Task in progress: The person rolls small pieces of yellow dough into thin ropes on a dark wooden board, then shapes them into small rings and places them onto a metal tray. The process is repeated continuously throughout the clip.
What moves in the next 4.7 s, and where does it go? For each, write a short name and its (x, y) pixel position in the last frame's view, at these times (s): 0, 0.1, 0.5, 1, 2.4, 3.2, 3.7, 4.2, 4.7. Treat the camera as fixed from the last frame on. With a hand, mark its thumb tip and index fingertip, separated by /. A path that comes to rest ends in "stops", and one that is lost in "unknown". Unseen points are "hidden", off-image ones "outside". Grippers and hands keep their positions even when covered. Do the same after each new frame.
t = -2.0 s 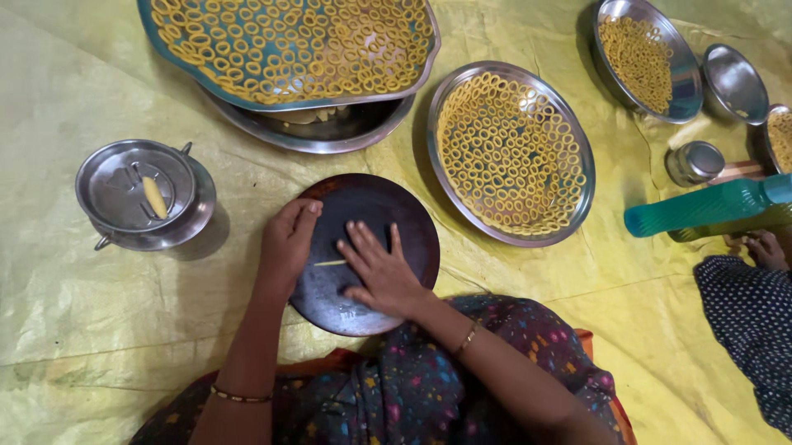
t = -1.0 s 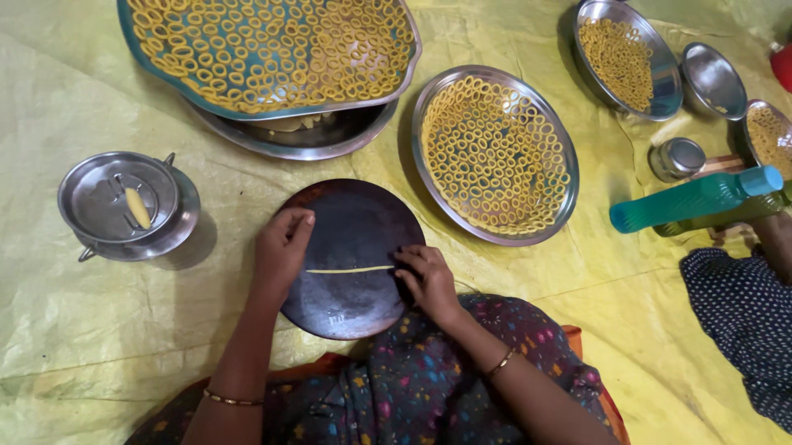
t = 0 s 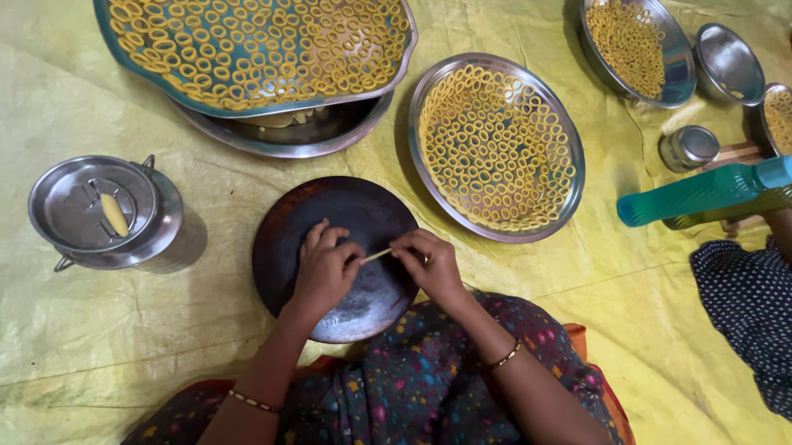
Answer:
yellow dough rope: (374, 256) (372, 254) (376, 245) (363, 255) (354, 271) (349, 236) (351, 230) stops
left hand: (360, 262)/(360, 252) (364, 260)/(364, 242) (365, 251)/(372, 255) (365, 251)/(370, 248) (366, 256)/(370, 261) (358, 245)/(356, 237) (367, 254)/(368, 251) (371, 261)/(375, 262) (366, 257)/(369, 253)
right hand: (396, 252)/(395, 246) (397, 251)/(396, 244) (408, 244)/(407, 236) (385, 260)/(384, 245) (375, 263)/(372, 253) (383, 255)/(383, 231) stops

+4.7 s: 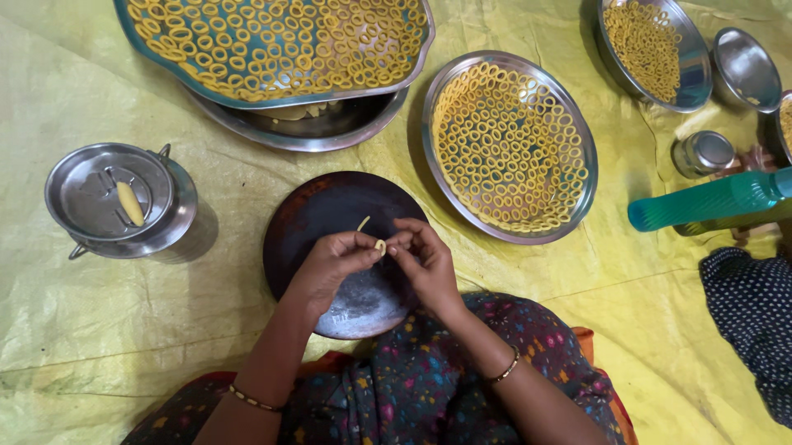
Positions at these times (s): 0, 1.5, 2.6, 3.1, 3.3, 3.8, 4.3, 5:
small yellow dough ring: (380, 248) (385, 248) (356, 232) (347, 222) (351, 221) (352, 216) (345, 213) (377, 223)
left hand: (376, 253)/(379, 249) (381, 254)/(388, 242) (350, 233)/(359, 228) (346, 234)/(351, 221) (345, 232)/(352, 219) (343, 229)/(351, 213) (337, 220)/(342, 214) (341, 217)/(368, 224)
right hand: (393, 250)/(396, 224) (397, 246)/(398, 227) (362, 271)/(372, 235) (362, 273)/(372, 236) (361, 272)/(372, 236) (362, 271)/(372, 236) (380, 250)/(380, 237) (388, 238)/(394, 223)

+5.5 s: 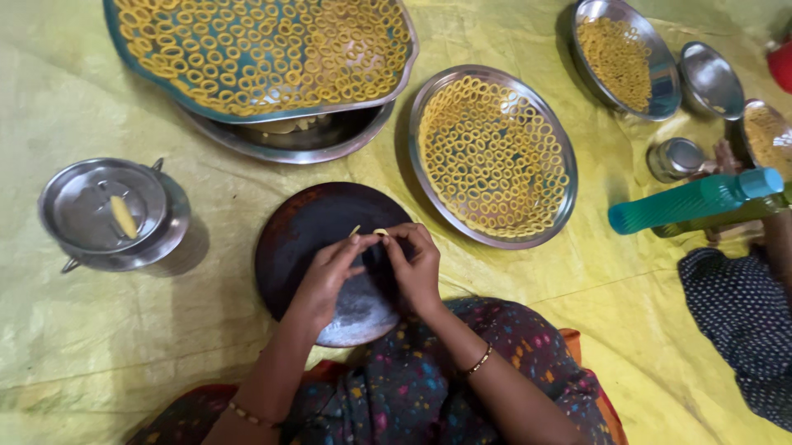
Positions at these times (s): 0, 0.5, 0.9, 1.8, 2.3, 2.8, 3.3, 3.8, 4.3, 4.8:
yellow dough rope: (354, 231) (354, 231) (354, 231) (354, 231) (341, 251) (323, 264) (345, 244) (351, 238) (348, 240) (340, 251)
small yellow dough ring: (381, 232) (450, 186) (434, 183) hidden hidden hidden hidden hidden hidden hidden
left hand: (353, 237)/(373, 238) (323, 234)/(332, 232) (333, 231)/(340, 228) (317, 227)/(319, 219) (322, 230)/(321, 224) (327, 230)/(333, 226) (344, 248)/(352, 236) (335, 240)/(343, 234) (328, 232)/(338, 234) (340, 237)/(337, 231)
right hand: (388, 239)/(389, 235) (449, 183)/(453, 182) (434, 180)/(439, 179) (440, 180)/(447, 169) (364, 240)/(356, 225) (359, 255)/(356, 245) (392, 239)/(387, 233) (383, 240)/(378, 232) (380, 235)/(376, 218) (371, 239)/(371, 232)

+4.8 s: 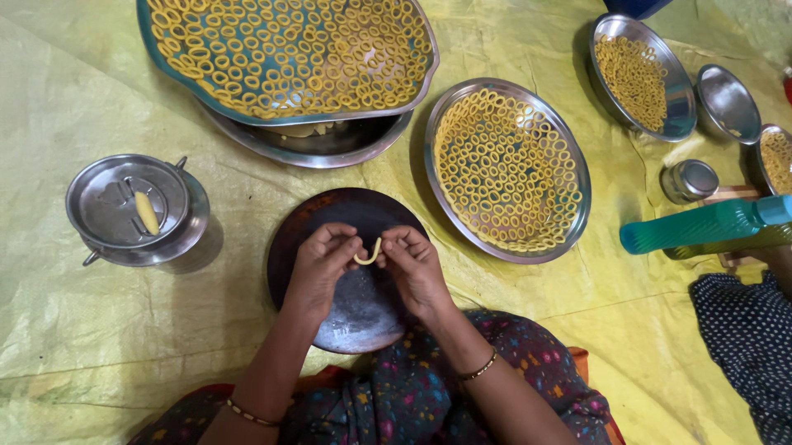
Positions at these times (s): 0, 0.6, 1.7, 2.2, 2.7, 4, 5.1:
yellow dough rope: (368, 258) (366, 259) (366, 261) (364, 262) (366, 269) (365, 267) (375, 290)
left hand: (355, 242)/(353, 236) (358, 242)/(357, 242) (366, 250)/(370, 248) (364, 249)/(364, 245) (364, 261)/(368, 263) (358, 263)/(366, 264) (368, 284)/(374, 283)
right hand: (387, 245)/(387, 238) (379, 252)/(380, 239) (374, 254)/(375, 245) (371, 258)/(371, 251) (374, 265)/(374, 254) (391, 288)/(389, 255) (380, 339)/(369, 307)

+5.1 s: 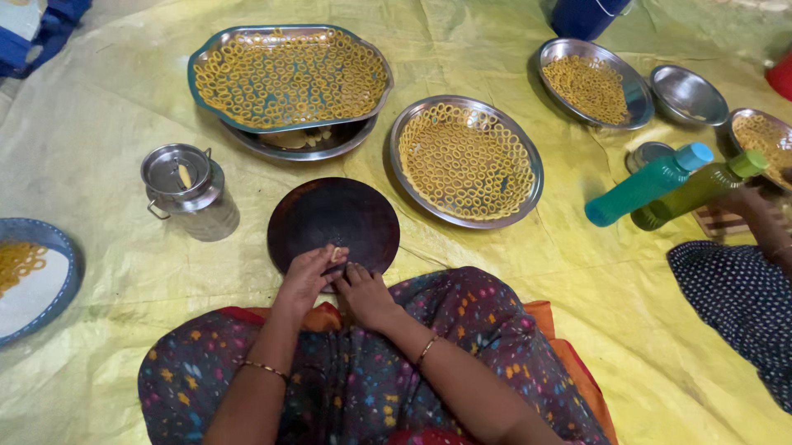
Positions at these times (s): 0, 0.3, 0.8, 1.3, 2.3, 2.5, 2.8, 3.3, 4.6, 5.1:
yellow dough rope: (337, 255) (335, 252) (330, 247) (319, 255) (308, 259) (312, 258) (323, 271) (321, 265) (306, 255) (340, 259)
left hand: (331, 249)/(339, 252) (323, 244)/(333, 249) (324, 248)/(331, 248) (311, 255)/(316, 258) (303, 256)/(317, 257) (313, 264)/(319, 260) (326, 278)/(321, 272) (327, 275)/(327, 268) (302, 251)/(314, 252) (338, 267)/(340, 253)
right hand: (346, 300)/(337, 272) (340, 307)/(337, 278) (340, 300)/(338, 285) (340, 281)/(342, 267) (337, 277)/(336, 265) (337, 277)/(337, 265) (336, 276)/(336, 265) (337, 276)/(337, 264) (336, 274)/(335, 263) (358, 245)/(346, 243)

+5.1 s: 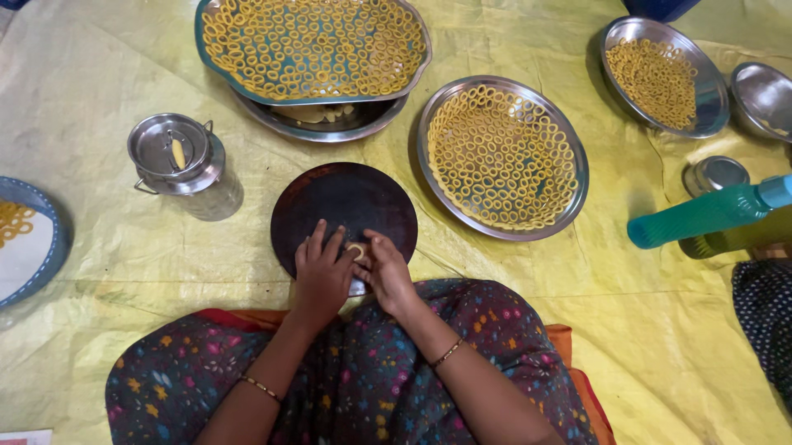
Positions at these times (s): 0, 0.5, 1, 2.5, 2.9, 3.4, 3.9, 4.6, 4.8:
yellow dough rope: (355, 252) (349, 261) (341, 258) (350, 261) (350, 262) (349, 257) (348, 260) (345, 253) (340, 246)
left hand: (352, 263)/(355, 247) (345, 259)/(347, 248) (338, 253)/(339, 251) (348, 261)/(350, 260) (349, 261)/(351, 264) (348, 258)/(349, 260) (336, 246)/(347, 258) (337, 246)/(344, 253) (330, 241)/(338, 246)
right hand: (377, 237)/(364, 232) (369, 238)/(352, 234) (348, 258)/(343, 254) (358, 257)/(355, 250) (355, 259)/(350, 250) (365, 253)/(355, 234) (361, 257)/(348, 250) (362, 258)/(353, 244) (362, 257)/(356, 244)

